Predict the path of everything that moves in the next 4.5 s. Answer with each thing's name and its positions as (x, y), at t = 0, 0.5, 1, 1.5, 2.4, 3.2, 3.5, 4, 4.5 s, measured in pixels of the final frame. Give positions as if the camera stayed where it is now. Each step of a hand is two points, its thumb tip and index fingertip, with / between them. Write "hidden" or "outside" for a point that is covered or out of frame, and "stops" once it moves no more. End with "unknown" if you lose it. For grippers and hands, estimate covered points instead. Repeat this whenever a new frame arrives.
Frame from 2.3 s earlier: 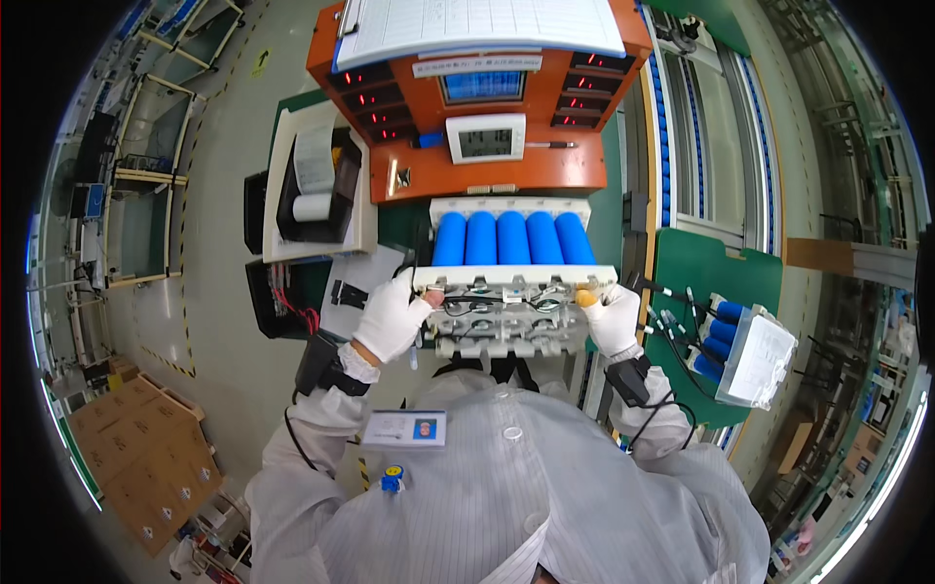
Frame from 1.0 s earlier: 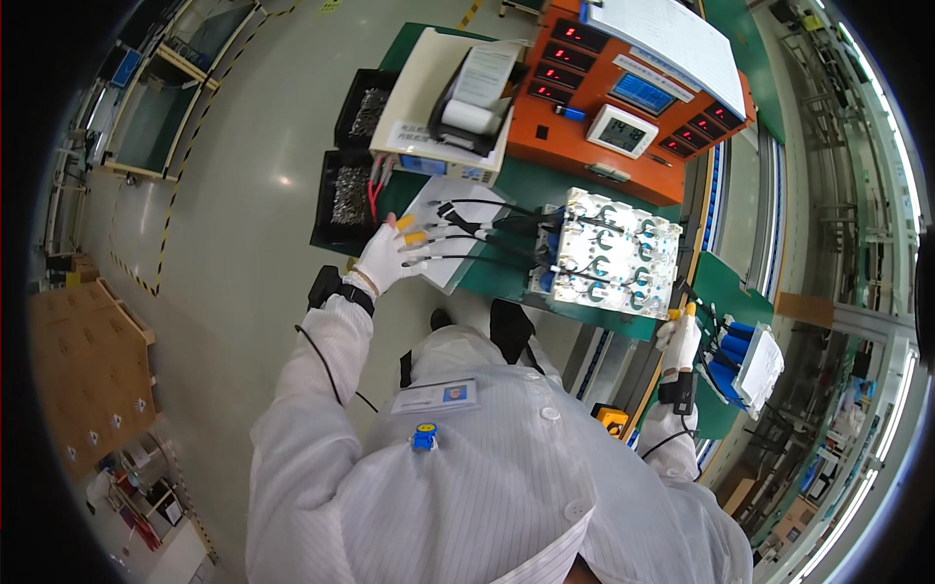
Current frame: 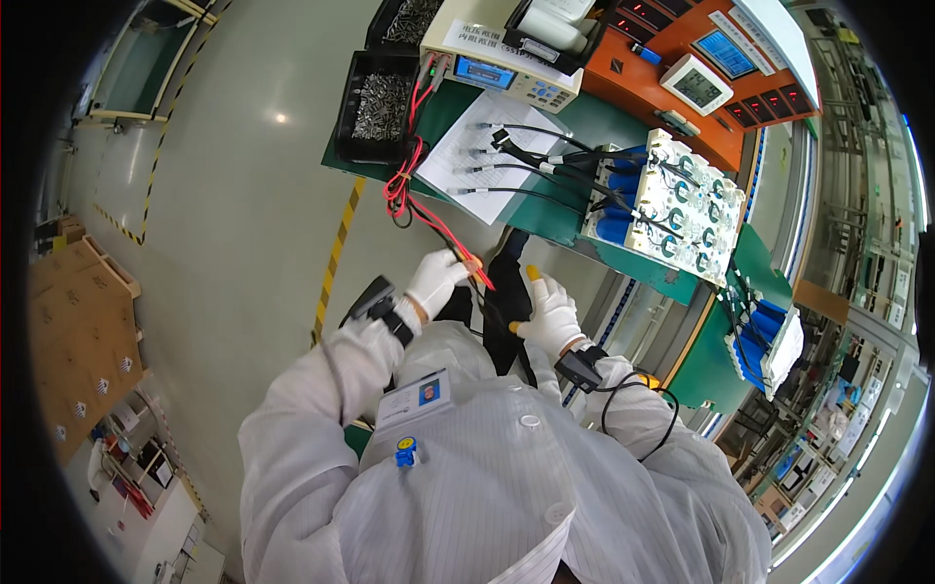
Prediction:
red test lead with alligator clip: (475, 270) (572, 328) (570, 303) (615, 261) (669, 233) stops
black test lead with alligator clip: (486, 304) (489, 305) (443, 338) (443, 204) (434, 225) (462, 238) (473, 246) (476, 227) (489, 234)
black battery cable with sleeved terminal: (497, 190) (497, 190) (497, 190) (497, 190) (497, 190) (511, 258) (517, 265) (512, 241) (503, 253)
left hand: (472, 261)/(478, 263) (427, 260)/(448, 265) (424, 276)/(460, 294) (463, 205)/(458, 196) (458, 232)/(452, 223) (487, 252)/(485, 259) (501, 261)/(497, 264) (472, 156)/(481, 165) (483, 158)/(490, 172)
right hand: (521, 320)/(537, 282) (561, 327)/(563, 327) (560, 305)/(567, 308) (608, 269)/(608, 260) (709, 201)/(677, 189) (509, 267)/(508, 258) (514, 270)/(509, 259) (517, 255)/(515, 245) (508, 263)/(508, 254)

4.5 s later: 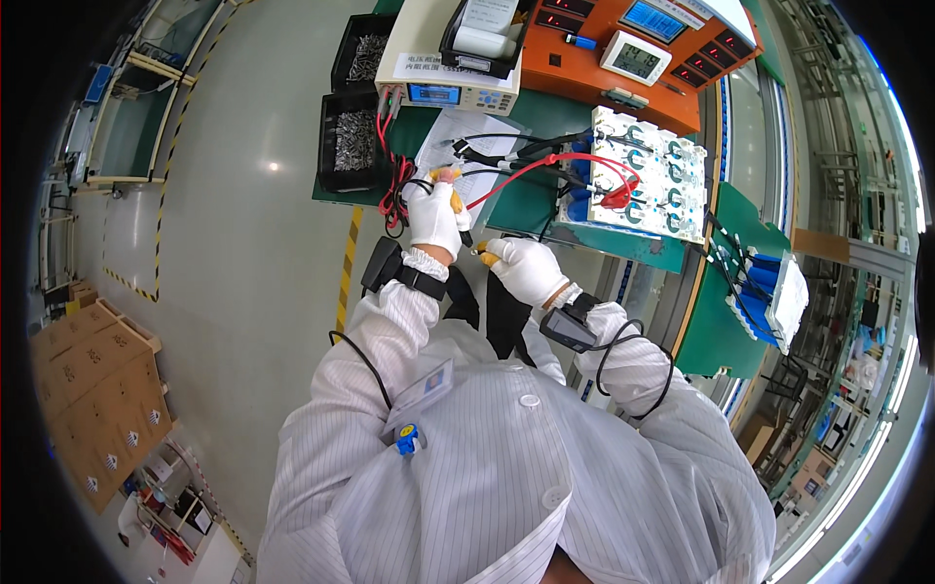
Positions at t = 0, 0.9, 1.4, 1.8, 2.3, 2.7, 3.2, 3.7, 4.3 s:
red test lead with alligator clip: (619, 194) (619, 194) (619, 194) (619, 194) (619, 194) (619, 194) (619, 194) (627, 181) (634, 159)
black test lead with alligator clip: (465, 237) (447, 240) (443, 224) (443, 223) (452, 225) (446, 231) (423, 188) (421, 207) (428, 233)
black battery cable with sleeved terminal: (485, 253) (483, 259) (500, 234) (503, 232) (495, 238) (504, 232) (490, 235) (475, 232) (475, 232)
left hand: (447, 170)/(456, 181) (409, 179)/(424, 194) (474, 229)/(478, 229) (478, 230)/(477, 227) (488, 237)/(486, 235) (471, 234)/(476, 237) (443, 190)/(432, 184) (440, 210)/(432, 204) (450, 239)/(446, 230)
right hand: (488, 259)/(488, 252) (490, 264)/(495, 260) (508, 245)/(512, 240) (512, 240)/(517, 238) (512, 246)/(503, 239) (510, 243)/(515, 232) (515, 252)/(514, 229) (604, 201)/(612, 171) (616, 164)/(627, 143)

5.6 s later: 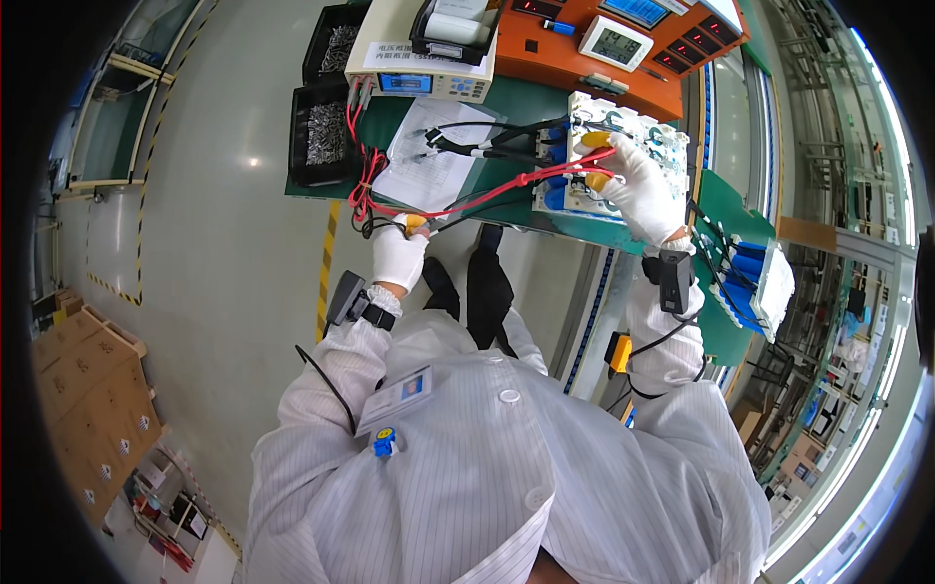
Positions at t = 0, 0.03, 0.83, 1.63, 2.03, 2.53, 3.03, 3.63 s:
black test lead with alligator clip: (402, 229) (401, 229) (428, 233) (447, 231) (452, 230) (457, 238) stops
black battery cable with sleeved terminal: (450, 223) (450, 223) (471, 229) (472, 242) (471, 246) (476, 249) stops
left hand: (426, 228)/(421, 222) (426, 228)/(421, 222) (458, 235)/(457, 246) (439, 162)/(444, 165) (441, 167)/(450, 171) (438, 174)/(454, 179) (431, 181)/(442, 173) (425, 175)/(438, 185)
right hand: (591, 169)/(595, 145) (590, 171)/(594, 146) (475, 246)/(472, 237) (478, 251)/(478, 242) (479, 255)/(475, 247) (481, 256)/(482, 250) (484, 259)/(488, 253) (488, 261)/(490, 256)

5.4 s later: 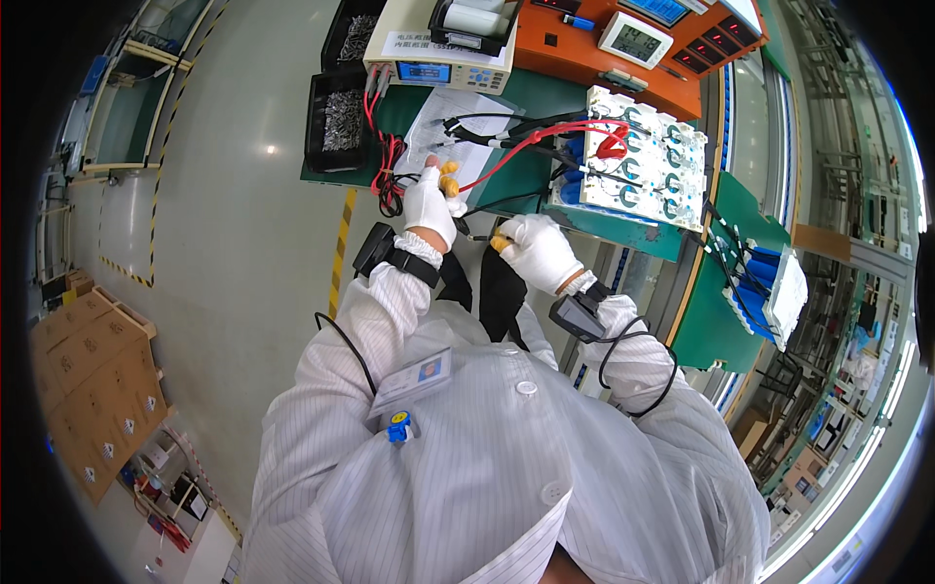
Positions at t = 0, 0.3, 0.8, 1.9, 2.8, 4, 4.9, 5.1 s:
black test lead with alligator clip: (460, 225) (435, 185) (471, 190) (460, 239) (480, 204) (466, 163) (445, 168) (439, 169)
left hand: (428, 156)/(442, 181) (481, 177)/(490, 189) (497, 196)/(481, 207) (451, 171)/(464, 191) (478, 178)/(484, 191) (501, 162)/(502, 173) (479, 157)/(488, 173) (472, 156)/(482, 172)
right hand: (499, 245)/(505, 240) (448, 255)/(446, 222) (393, 282)/(414, 265) (493, 258)/(493, 236) (399, 299)/(403, 286) (440, 281)/(425, 267) (446, 286)/(426, 251) (443, 294)/(425, 246)

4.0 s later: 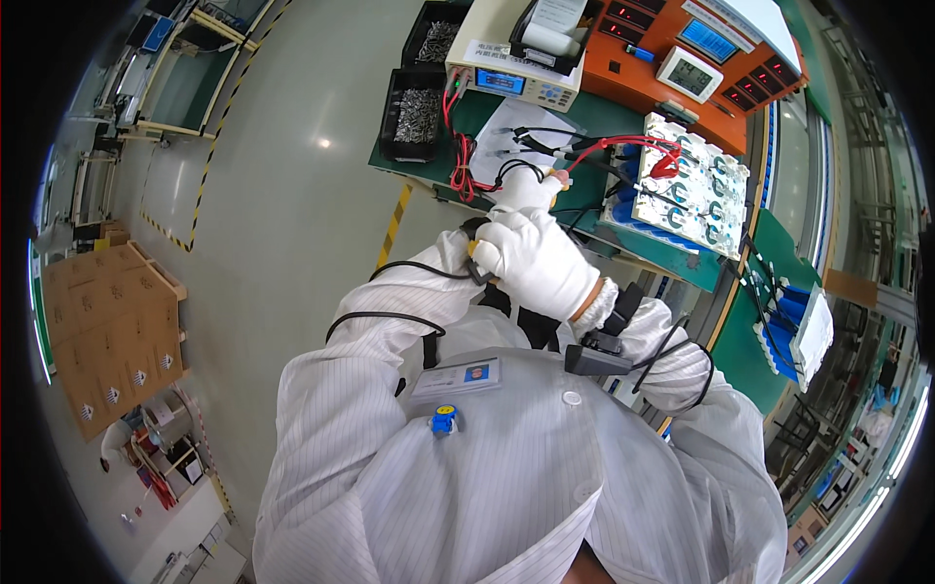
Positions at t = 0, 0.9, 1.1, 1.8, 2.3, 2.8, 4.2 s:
black test lead with alligator clip: (532, 171) (511, 173) (506, 172) (506, 225) (511, 225) (514, 215) (502, 208)
black battery cable with sleeved terminal: hidden hidden hidden (529, 241) (533, 240) (536, 232) (551, 224)
left hand: (564, 174)/(563, 184) (543, 167)/(550, 183) (538, 165)/(545, 182) (485, 162)/(495, 178) (485, 159)/(498, 169) (482, 146)/(494, 165) (535, 220)/(536, 217)
right hand: (499, 270)/(489, 253) (503, 277)/(493, 238) (500, 283)/(492, 234) (540, 250)/(542, 243) (543, 246)/(546, 241) (549, 243)/(551, 236) (560, 234)/(560, 230)

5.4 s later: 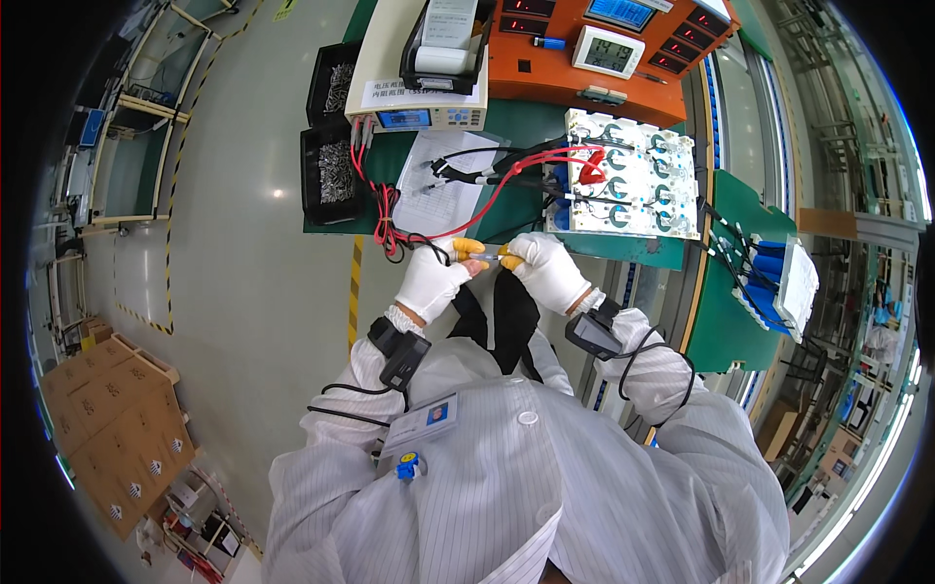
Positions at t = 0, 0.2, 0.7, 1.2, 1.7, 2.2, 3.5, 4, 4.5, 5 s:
red test lead with alligator clip: (592, 169) (592, 169) (592, 169) (592, 169) (605, 160) (594, 144) (593, 134) stops
black test lead with alligator clip: (440, 254) (438, 254) (441, 254) (422, 211) (424, 203) (421, 235) (422, 233) (431, 228) (439, 211) (423, 250)
black battery cable with sleeved terminal: (497, 255) (503, 259) (496, 259) (474, 259) stops
left hand: (478, 261)/(479, 248) (475, 262)/(476, 251) (474, 261)/(476, 249) (438, 218)/(429, 197) (438, 212)/(432, 208) (449, 246)/(443, 241) (457, 238)/(455, 230) (464, 237)/(465, 235) (474, 221)/(471, 224) (417, 196)/(418, 196)
right hand: (507, 264)/(508, 256) (507, 265)/(510, 257) (504, 270)/(506, 262) (591, 194)/(614, 152) (592, 175)/(598, 150) (586, 156)/(592, 129) (529, 211)/(540, 181) (481, 239)/(475, 230) (484, 224)/(475, 217) (486, 229)/(484, 220)

